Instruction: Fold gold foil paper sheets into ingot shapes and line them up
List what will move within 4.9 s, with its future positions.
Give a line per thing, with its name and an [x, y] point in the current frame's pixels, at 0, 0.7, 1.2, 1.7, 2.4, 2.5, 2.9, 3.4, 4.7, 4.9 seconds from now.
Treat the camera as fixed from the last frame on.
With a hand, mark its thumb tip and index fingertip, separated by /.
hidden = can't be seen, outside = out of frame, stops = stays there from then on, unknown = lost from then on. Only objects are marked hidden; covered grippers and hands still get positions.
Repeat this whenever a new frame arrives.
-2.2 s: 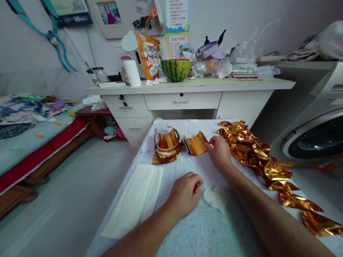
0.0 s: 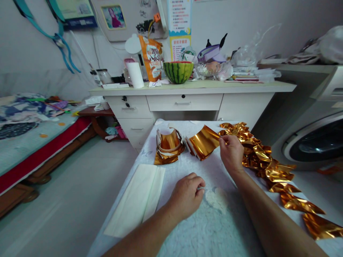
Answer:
gold foil paper sheet: [205, 141] [212, 165] [217, 177] [210, 175] [206, 199] [205, 200] [206, 203] [208, 199] [207, 196] [207, 196]
left hand: [201, 191]/[206, 190] [202, 185]/[199, 175] [201, 180]/[207, 181] [194, 174]/[197, 176] [196, 178]/[195, 170] [195, 180]/[196, 171] [191, 186]/[199, 185] [194, 172]/[198, 183] [190, 187]/[193, 186] [191, 188]/[193, 187]
right hand: [221, 138]/[220, 141] [230, 155]/[230, 156] [231, 162]/[229, 161] [231, 171]/[231, 174] [224, 205]/[225, 204] [222, 211]/[225, 209] [219, 209]/[222, 214] [217, 195]/[219, 200] [217, 189]/[215, 186] [216, 188]/[216, 187]

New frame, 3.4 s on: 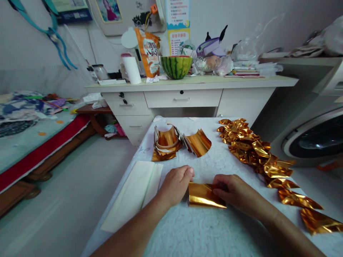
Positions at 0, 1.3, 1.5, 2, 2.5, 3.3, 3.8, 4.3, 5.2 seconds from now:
gold foil paper sheet: [205, 195] [204, 192] [204, 192] [207, 188] [208, 184] stops
left hand: [192, 169]/[195, 179] [188, 183]/[191, 183] [189, 184]/[191, 183] [194, 180]/[198, 180] [195, 177]/[199, 178] stops
right hand: [215, 191]/[216, 196] [215, 186]/[213, 182] [214, 184]/[213, 183] [214, 180]/[213, 172] [216, 176]/[219, 180] [217, 173]/[220, 178] stops

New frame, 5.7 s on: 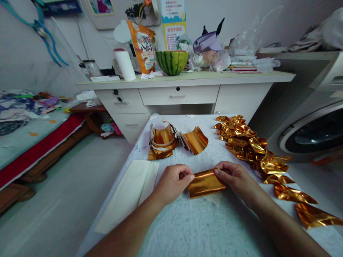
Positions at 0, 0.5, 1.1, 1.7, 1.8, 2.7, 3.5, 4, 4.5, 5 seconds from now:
left hand: [193, 176]/[193, 179] [192, 176]/[194, 179] [191, 177]/[193, 181] [190, 176]/[192, 174] [191, 176]/[194, 175] [200, 195]/[197, 185] [200, 205]/[197, 185] [200, 205]/[197, 185] [200, 203]/[196, 197] [194, 200]/[192, 201]
right hand: [212, 170]/[216, 176] [212, 171]/[216, 176] [212, 172]/[212, 177] [211, 171]/[210, 174] [212, 172]/[211, 171] [206, 183]/[207, 178] [206, 192]/[209, 175] [221, 188]/[216, 168] [220, 188]/[216, 187] [214, 195]/[210, 193]

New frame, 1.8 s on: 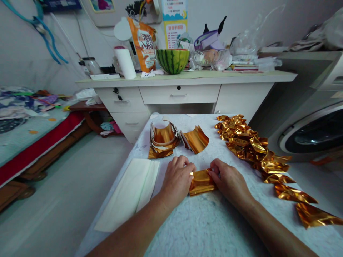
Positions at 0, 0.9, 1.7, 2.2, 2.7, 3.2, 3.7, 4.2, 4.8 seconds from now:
left hand: [191, 175]/[194, 174] [200, 194]/[197, 184] [200, 204]/[197, 184] [200, 204]/[198, 184] [200, 202]/[196, 196] [194, 199]/[192, 200] [197, 197]/[190, 193] [189, 198]/[191, 193] [196, 195]/[196, 197]
right hand: [212, 172]/[211, 171] [206, 182]/[207, 177] [206, 191]/[209, 175] [222, 187]/[216, 167] [220, 187]/[217, 186] [214, 195]/[210, 192] [215, 195]/[210, 193] [215, 194]/[210, 193] [214, 192]/[210, 195]

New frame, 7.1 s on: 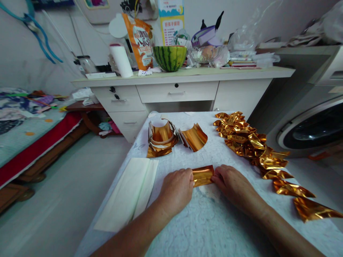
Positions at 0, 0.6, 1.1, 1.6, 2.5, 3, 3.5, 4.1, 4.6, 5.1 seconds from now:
right hand: [213, 176]/[216, 181] [214, 176]/[215, 182] [214, 175]/[215, 181] [214, 176]/[215, 181] [214, 176]/[219, 180] [205, 181]/[210, 181] [197, 183]/[208, 178] [211, 178]/[218, 177] [220, 173]/[221, 173] [204, 184]/[202, 187]

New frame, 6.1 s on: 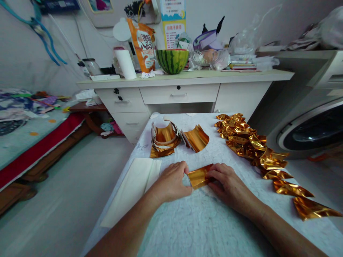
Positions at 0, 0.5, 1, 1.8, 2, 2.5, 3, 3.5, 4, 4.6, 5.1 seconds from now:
gold foil paper sheet: [200, 177] [203, 176] [205, 171] [206, 176] [206, 176] [207, 167] [199, 170] [199, 164] [209, 170] [205, 178] [208, 180]
left hand: [189, 188]/[187, 176] [197, 189]/[193, 175] [196, 179]/[195, 181] [195, 169]/[194, 168] [193, 168]/[193, 168] [202, 176]/[206, 177] [207, 176]/[205, 171] [197, 169]/[196, 175] [197, 168]/[195, 170] [191, 176]/[191, 165] [195, 183]/[206, 184]
right hand: [210, 182]/[205, 180] [212, 182]/[208, 171] [217, 172]/[216, 167] [217, 169]/[221, 171] [217, 169]/[222, 173] [218, 165]/[220, 171] [210, 179]/[202, 171] [218, 168]/[214, 162] [226, 163]/[223, 166] [216, 171]/[217, 174] [219, 173]/[214, 173]

